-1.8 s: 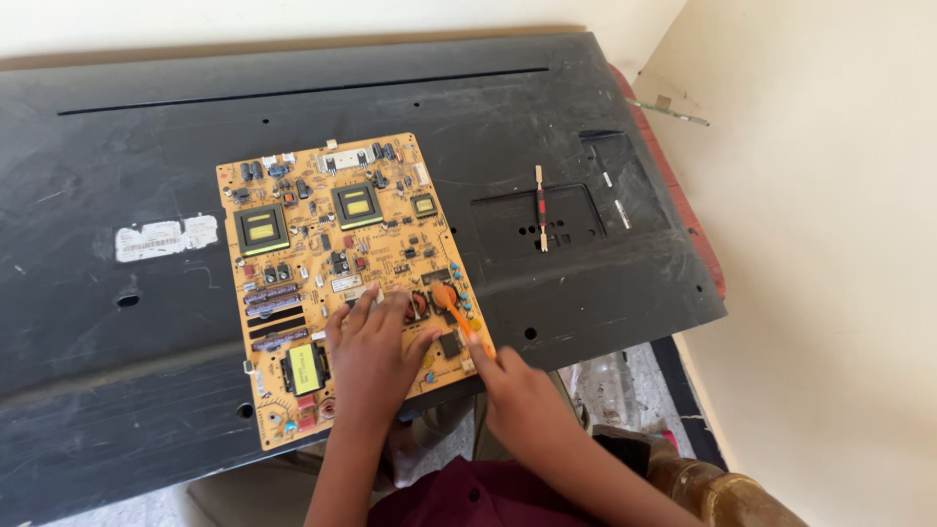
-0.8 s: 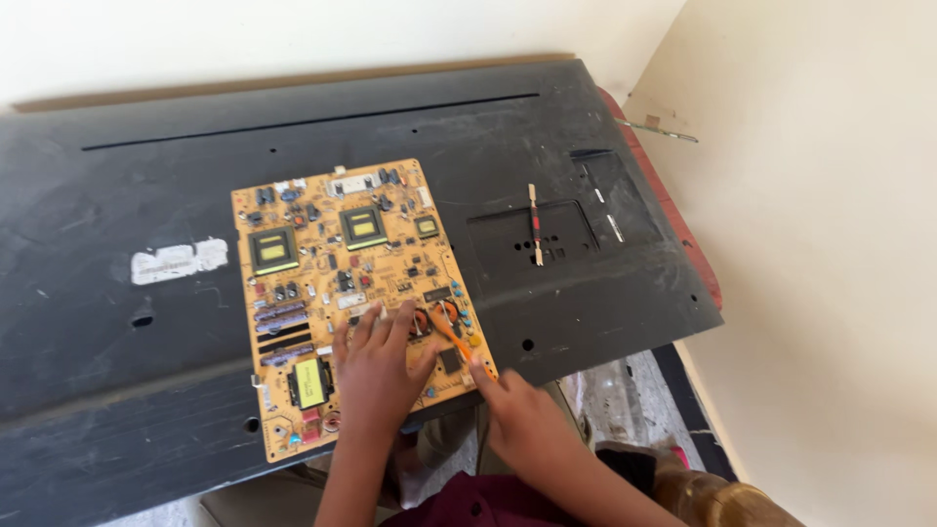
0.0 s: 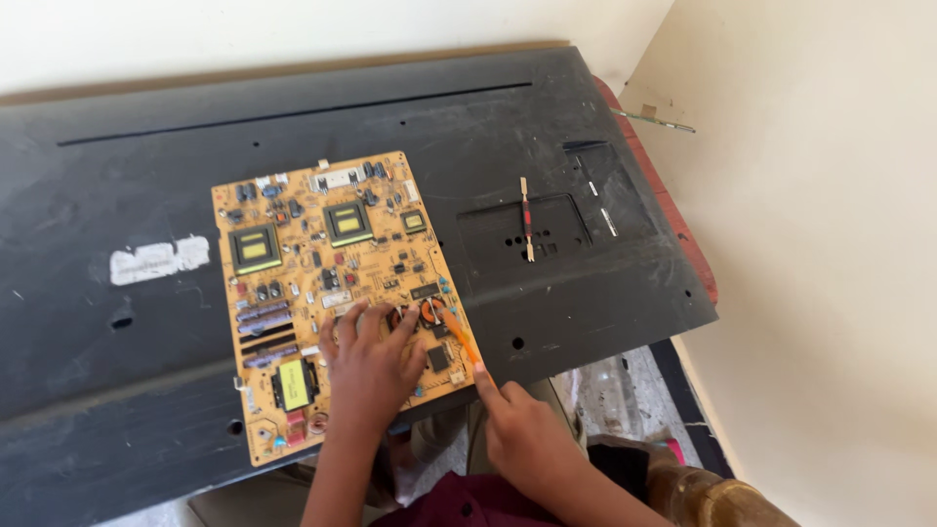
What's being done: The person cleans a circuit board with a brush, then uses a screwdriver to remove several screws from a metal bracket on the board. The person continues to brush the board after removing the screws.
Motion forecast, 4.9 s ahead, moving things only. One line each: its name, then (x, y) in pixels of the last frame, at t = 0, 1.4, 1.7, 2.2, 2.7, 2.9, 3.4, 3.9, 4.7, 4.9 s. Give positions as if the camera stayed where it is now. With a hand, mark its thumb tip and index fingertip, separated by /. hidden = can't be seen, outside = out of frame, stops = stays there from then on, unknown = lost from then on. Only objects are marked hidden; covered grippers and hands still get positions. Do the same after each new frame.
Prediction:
orange toothbrush: (471, 351) (466, 294) (503, 361) (512, 412) (493, 380) (479, 366) (463, 404) (463, 399) (451, 424) (446, 425)
left hand: (420, 339)/(413, 306) (421, 341)/(412, 309) (423, 339)/(412, 306) (419, 337)/(410, 302) (416, 333)/(408, 298) (401, 330)/(404, 298) (389, 334)/(372, 273) (386, 337)/(355, 275) (385, 336)/(361, 277) (382, 335)/(361, 281)
right hand: (492, 417)/(479, 364) (472, 342)/(466, 294) (516, 427)/(510, 373) (530, 467)/(512, 410) (518, 436)/(499, 383) (507, 425)/(484, 376) (489, 449)/(467, 394) (493, 455)/(468, 401) (491, 476)/(456, 426) (480, 469)/(447, 422)

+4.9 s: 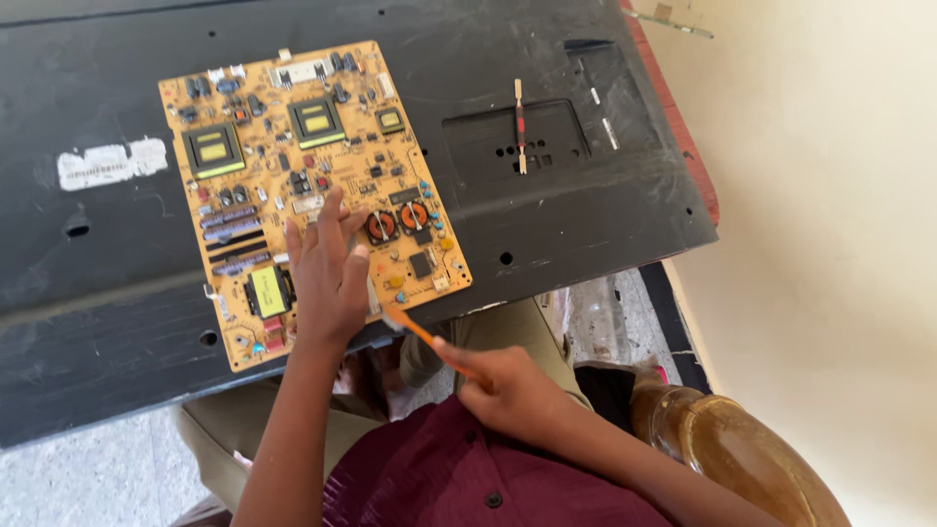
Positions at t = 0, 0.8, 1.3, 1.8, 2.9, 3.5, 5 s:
orange toothbrush: (432, 341) (372, 252) (368, 212) (389, 200) (462, 205) (482, 189) (393, 208)
left hand: (361, 248)/(336, 189) (363, 323)/(313, 249) (364, 318)/(311, 250) (354, 284)/(312, 246) (374, 253)/(337, 218) stops
right hand: (467, 383)/(433, 338) (380, 330)/(383, 256) (380, 270)/(380, 212) (426, 226)/(380, 193) (537, 206)/(475, 202) (543, 199)/(486, 184) (445, 222)/(400, 200)

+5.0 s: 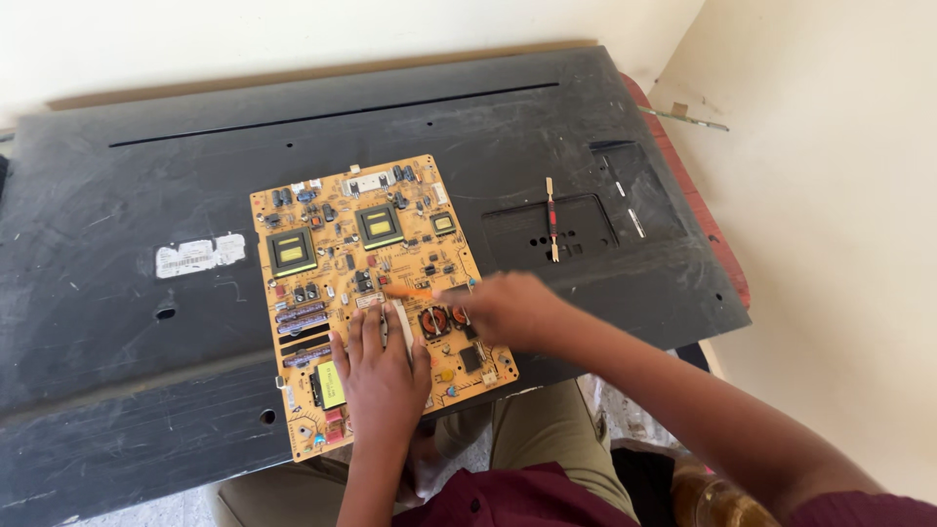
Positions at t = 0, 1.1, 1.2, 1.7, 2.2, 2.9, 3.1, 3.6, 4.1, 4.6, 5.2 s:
orange toothbrush: (433, 296) (437, 257) (449, 253) (462, 253) (473, 220) (445, 220) (447, 224) (435, 191) (402, 194) (402, 198) (364, 200)
right hand: (481, 310)/(440, 289) (469, 285)/(442, 249) (473, 278)/(444, 243) (481, 275)/(465, 248) (488, 248)/(472, 214) (445, 265)/(446, 216) (449, 263)/(452, 216) (458, 213)/(443, 185) (433, 205)/(404, 186) (440, 203)/(397, 190) (387, 221)/(365, 195)

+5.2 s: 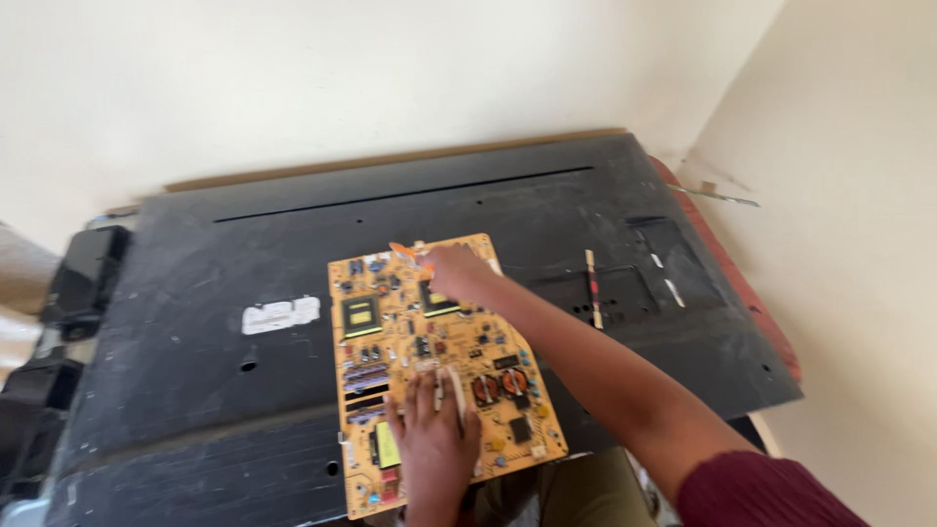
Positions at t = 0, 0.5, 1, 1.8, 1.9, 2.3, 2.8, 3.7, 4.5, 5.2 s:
orange toothbrush: (419, 263) (418, 274) (416, 349) (355, 280) (341, 282) (333, 310) (336, 317) (317, 392) (351, 526) (348, 468)
yellow circuit board: (442, 365) (442, 365) (442, 365) (442, 365) (442, 365) (442, 365) (442, 365) (439, 360) (423, 375) (435, 354)
left hand: (467, 406)/(441, 374) (467, 406)/(441, 372) (422, 387)/(426, 379) (341, 321)/(339, 284) (333, 323)/(329, 286) (322, 337)/(321, 307) (316, 358)/(318, 317) (313, 433)/(300, 395) outside (370, 498)/(341, 480)
right hand: (440, 282)/(419, 259) (442, 312)/(419, 281) (438, 403)/(424, 385) (469, 378)/(471, 347) (468, 379)/(471, 347) (469, 376)/(471, 346) (470, 378)/(471, 345) (508, 338)/(503, 323) (510, 351)/(493, 326) (510, 349)/(504, 323)

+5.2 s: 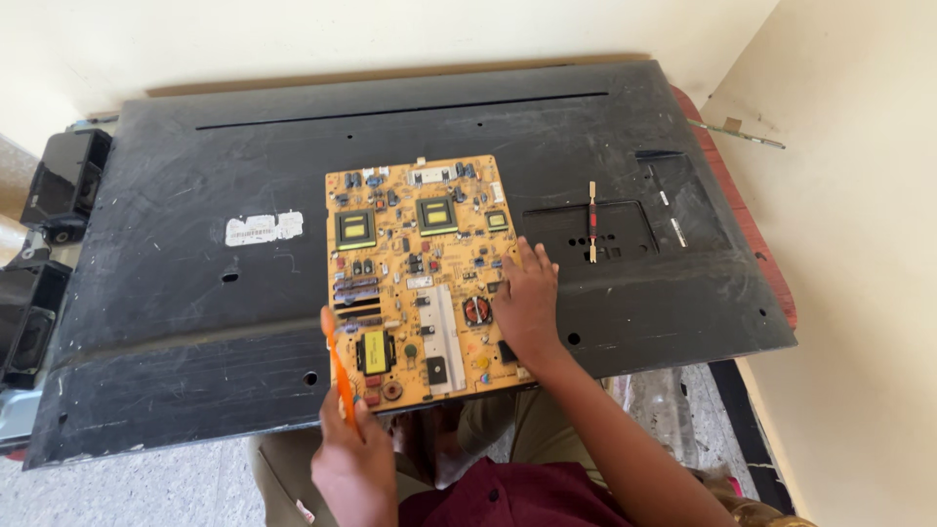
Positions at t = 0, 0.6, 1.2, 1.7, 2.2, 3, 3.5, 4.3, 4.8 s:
orange toothbrush: (341, 375) (477, 332) (482, 312) (473, 364) (476, 320) (426, 276) (419, 281) (408, 312) (410, 325)
left hand: (361, 403)/(334, 385) (461, 439)/(440, 404) (406, 391)/(350, 334) (425, 377)/(395, 320) (407, 346)/(380, 303) (401, 343)/(375, 311) (397, 339)/(372, 311) (347, 346)/(310, 313) (336, 349)/(310, 314)
right hand: (506, 281)/(503, 256) (489, 344)/(486, 343) (495, 328)/(484, 298) (486, 397)/(473, 365) (503, 340)/(493, 320) (470, 275)/(452, 269) (467, 272)/(446, 265) (416, 348)/(419, 328) (419, 363)/(423, 335)

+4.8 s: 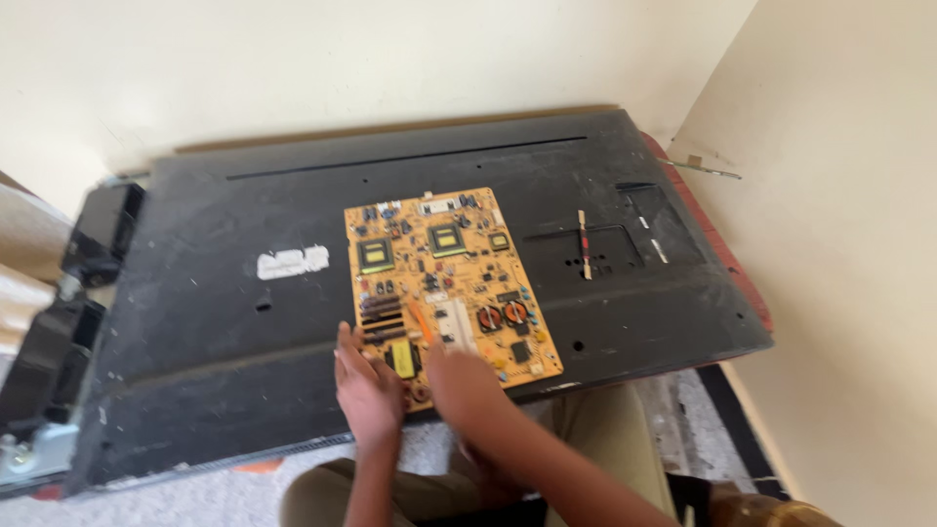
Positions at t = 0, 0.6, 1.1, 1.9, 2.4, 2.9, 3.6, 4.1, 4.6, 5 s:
orange toothbrush: (429, 334) (443, 406) (420, 420) (431, 398) (440, 397) (462, 390) (488, 375) (463, 368) (492, 371) (505, 369)
left hand: (366, 354)/(342, 322) (343, 346)/(335, 318) (362, 353)/(356, 323) (365, 347)/(373, 333) (366, 346)/(373, 332) (399, 357)/(385, 342) (441, 403)/(425, 374) (462, 408)/(436, 366) (469, 404)/(439, 365) (466, 398)/(441, 364)
right hand: (440, 368)/(441, 343) (460, 456)/(455, 407) (444, 451)/(430, 407) (477, 397)/(455, 384) (488, 426)/(462, 399) (485, 444)/(480, 400) (499, 405)/(495, 385) (477, 417)/(481, 378) (506, 419)/(507, 380) (527, 396)/(526, 375)

